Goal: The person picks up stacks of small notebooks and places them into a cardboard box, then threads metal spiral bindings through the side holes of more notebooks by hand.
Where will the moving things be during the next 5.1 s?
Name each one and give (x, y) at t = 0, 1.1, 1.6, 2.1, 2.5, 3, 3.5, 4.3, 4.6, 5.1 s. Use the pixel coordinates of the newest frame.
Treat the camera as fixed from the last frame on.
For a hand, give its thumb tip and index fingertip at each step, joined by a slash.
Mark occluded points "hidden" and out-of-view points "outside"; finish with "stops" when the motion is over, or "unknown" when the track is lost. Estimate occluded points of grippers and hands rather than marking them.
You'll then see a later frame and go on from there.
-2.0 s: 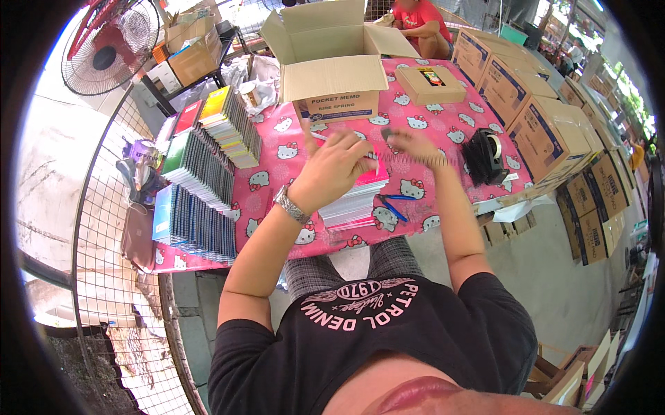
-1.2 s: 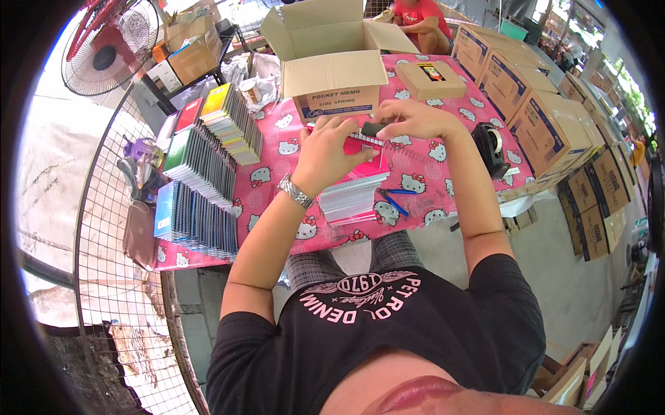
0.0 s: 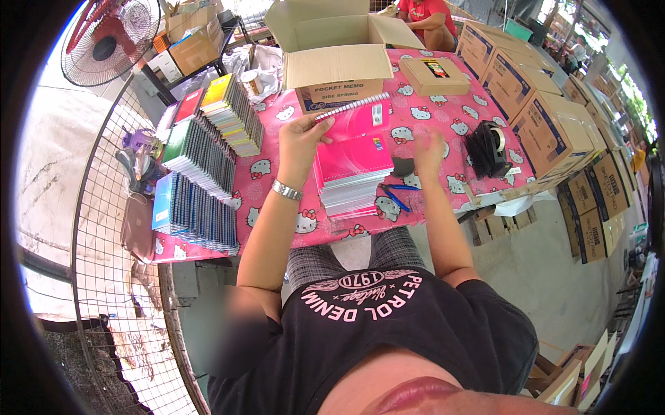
dark green rubber pad: (402, 166) (402, 166) (402, 166) (402, 166) (402, 166) (402, 166) (402, 166) (402, 114) (384, 122) (376, 99)
pink pocket notebook: (355, 118) (280, 204) (285, 191) stops
pink pocket notebook: (353, 157) (353, 157) (346, 158) (343, 138) (344, 141) (344, 139) (343, 144) (355, 149) stops
black spiral coil: (351, 106) (264, 203) (265, 204) hidden hidden hidden hidden hidden hidden hidden
black spiral coil: hidden hidden (457, 143) (402, 134) (404, 145) (405, 137) (403, 143) (417, 158) (407, 141) (388, 136)
left hand: (331, 121)/(330, 114) (267, 216)/(258, 214) (361, 181)/(364, 168) (368, 140)/(365, 129) (371, 143)/(366, 135) (371, 142)/(365, 135) (375, 147)/(374, 134) (374, 152)/(352, 136) (370, 148)/(352, 124) (346, 140)/(334, 121)
right hand: (412, 134)/(425, 129) (464, 164)/(470, 163) (442, 150)/(439, 136) (393, 135)/(387, 123) (396, 145)/(391, 138) (395, 141)/(391, 128) (395, 138)/(387, 127) (407, 133)/(395, 119) (396, 131)/(387, 115) (386, 112)/(383, 109)

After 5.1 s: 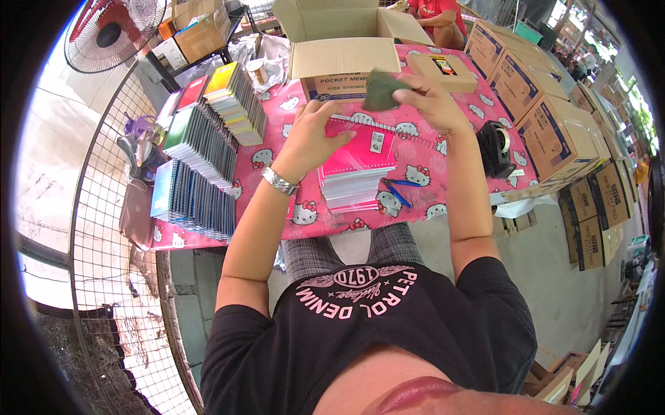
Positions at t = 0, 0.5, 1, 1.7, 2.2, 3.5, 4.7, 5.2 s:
dark green rubber pad: (382, 91) (366, 104) (367, 106) (386, 132) (401, 154) stops
pink pocket notebook: (359, 140) (356, 138) (348, 136) (345, 126) (348, 125) (275, 199) (275, 192) (275, 192)
pink pocket notebook: (353, 166) (353, 166) (353, 166) (353, 166) (353, 166) (353, 166) (351, 131) (344, 137)
black spiral coil: (393, 130) (374, 125) (355, 120) (338, 109) (337, 111) (262, 196) hidden hidden
black spiral coil: hidden hidden hidden hidden hidden hidden (432, 134) (401, 136)
left hand: (350, 132)/(338, 112) (345, 129)/(334, 113) (331, 128)/(321, 117) (332, 119)/(328, 116) (331, 122)/(331, 113) (270, 172)/(270, 161) (367, 135)/(362, 126) (373, 136)/(363, 131)
right hand: (391, 106)/(388, 102) (377, 113)/(370, 104) (368, 115)/(371, 109) (353, 118)/(353, 101) (344, 107)/(345, 104) (462, 160)/(468, 154) (413, 128)/(406, 111) (398, 135)/(389, 128)

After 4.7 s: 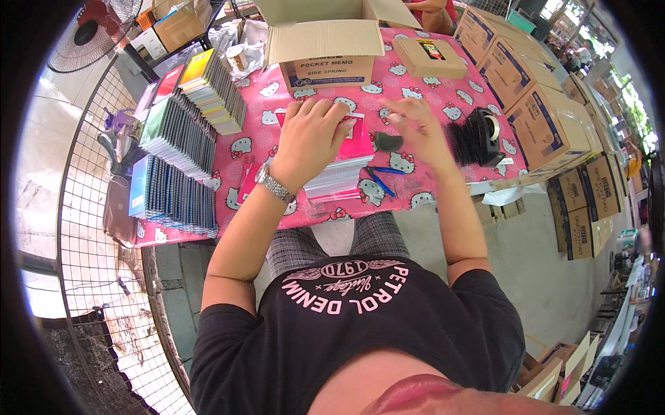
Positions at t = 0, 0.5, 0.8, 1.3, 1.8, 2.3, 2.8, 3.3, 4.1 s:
dark green rubber pad: (388, 142) (388, 142) (388, 142) (388, 142) (371, 113) (378, 102) (358, 106) (350, 91) hidden
pink pocket notebook: (322, 122) (318, 127) (317, 128) (318, 133) (309, 141) (328, 137) (326, 137) (323, 142) (327, 117)
black spiral coil: (418, 122) (381, 126) (381, 125) (379, 125) (385, 151) (391, 137) (376, 134) (349, 129) (341, 94)
left hand: (346, 124)/(341, 114) (353, 125)/(342, 119) (352, 126)/(342, 116) (359, 134)/(357, 116) (341, 140)/(323, 122) (360, 139)/(337, 119) (354, 138)/(333, 117) (326, 126)/(320, 107) (318, 104)/(312, 106)
right hand: (397, 116)/(389, 97) (380, 124)/(370, 116) (375, 126)/(365, 113) (377, 117)/(366, 93) (368, 115)/(374, 113) (388, 103)/(361, 97) (369, 113)/(349, 103) (350, 108)/(332, 104) (378, 147)/(386, 133)

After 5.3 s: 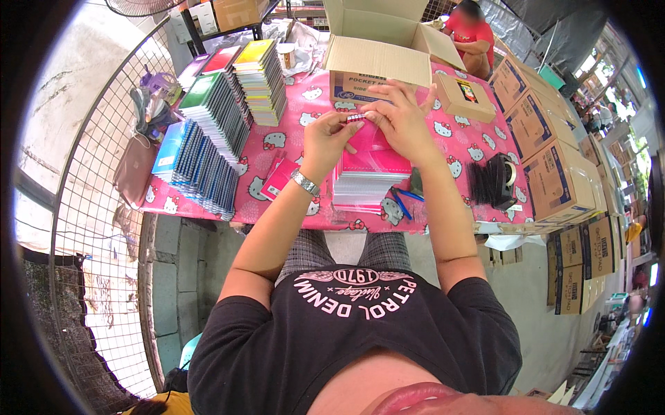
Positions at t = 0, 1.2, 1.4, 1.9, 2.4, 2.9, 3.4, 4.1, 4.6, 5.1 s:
dark green rubber pad: hidden (420, 180) (420, 180) (420, 180) (420, 180) (420, 180) (420, 180) (437, 129) (408, 125) (416, 119)
pink pocket notebook: (372, 135) (286, 180) (295, 172) stops
pink pocket notebook: (372, 162) (372, 162) (372, 162) (381, 145) (382, 133) (385, 133) (385, 138) (385, 140) (375, 141) (380, 147)
black spiral coil: (364, 116) (271, 177) (273, 175) hidden hidden hidden hidden hidden hidden hidden
black spiral coil: hidden hidden hidden (463, 158) (425, 145) (426, 146) (424, 143) (429, 158) (426, 149) (415, 148)
left hand: (357, 124)/(356, 120) (278, 159)/(275, 152) (388, 167)/(388, 154) (383, 137)/(380, 129) (396, 140)/(388, 132) (398, 140)/(392, 132) (403, 147)/(404, 133) (391, 154)/(377, 131) (392, 149)/(379, 125) (387, 145)/(376, 119)
right hand: (369, 115)/(369, 109) (466, 187)/(470, 184) (472, 172)/(475, 168) (440, 145)/(439, 132) (419, 147)/(414, 132) (423, 146)/(418, 135) (420, 145)/(421, 132) (446, 132)/(412, 119) (435, 122)/(408, 118) (416, 123)/(395, 116)

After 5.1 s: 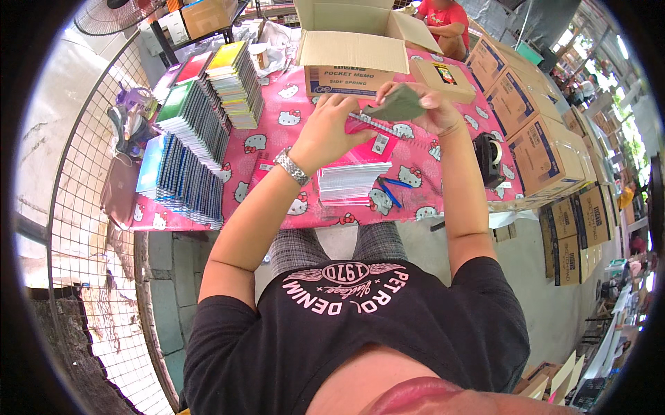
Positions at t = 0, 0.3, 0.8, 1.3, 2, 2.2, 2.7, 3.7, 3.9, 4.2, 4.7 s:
dark green rubber pad: (397, 105) (365, 107) (367, 106) (399, 157) stops
pink pocket notebook: (364, 137) (360, 133) (363, 126) (358, 122) (327, 97) (273, 122) (290, 174) stops
pink pocket notebook: hidden (350, 152) (350, 152) (350, 152) (350, 152) (350, 152) (350, 152) (367, 129) stops
black spiral coil: (399, 135) (383, 124) (367, 113) (367, 105) (345, 86) (272, 118) hidden hidden hidden hidden hidden
left hand: (370, 134)/(357, 109) (352, 125)/(346, 107) (339, 117)/(335, 107) (338, 110)/(334, 105) (317, 117)/(319, 100) (257, 118)/(258, 110) (285, 122)/(284, 116) (375, 130)/(369, 118) (377, 131)/(372, 121) (377, 128)/(375, 122) (382, 132)/(381, 118)
right hand: (397, 109)/(375, 104) (385, 105)/(368, 101) (376, 114)/(368, 108) (415, 126)/(425, 115) (333, 118)/(328, 118) (407, 114)/(411, 106) (437, 154)/(437, 148) (395, 128)/(387, 119) (394, 132)/(387, 120) (400, 138)/(393, 119) (404, 137)/(400, 116)

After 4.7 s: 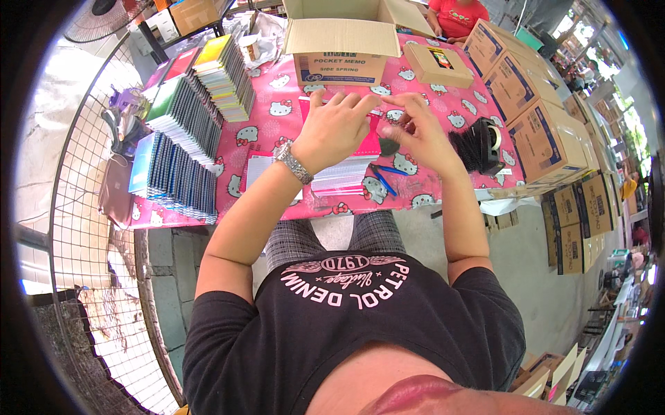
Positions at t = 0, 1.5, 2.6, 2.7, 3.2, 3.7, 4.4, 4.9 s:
dark green rubber pad: (389, 146) (395, 101) (346, 93) (360, 89) (389, 150) stops
pink pocket notebook: (270, 176) (270, 176) (270, 176) (270, 176) (270, 176) (270, 176) (270, 176) (243, 188)
pink pocket notebook: (340, 118) (346, 127) (343, 122) (346, 122) (337, 116) (332, 122) (250, 132) (223, 178)
black spiral coil: (399, 120) (398, 134) (362, 111) (364, 111) (356, 95) (335, 99) (264, 123) (215, 177)
left hand: (369, 120)/(368, 106) (366, 131)/(348, 105) (338, 114)/(329, 100) (338, 111)/(329, 98) (320, 107)/(313, 104) (328, 108)/(326, 104) (253, 155)/(252, 144) (216, 186)/(214, 190)
right hand: (391, 124)/(387, 102) (415, 103)/(378, 93) (361, 89)/(343, 87) (373, 84)/(352, 82) (413, 97)/(431, 88) (339, 95)/(342, 90) (257, 153)/(257, 155) (262, 227)/(264, 217)

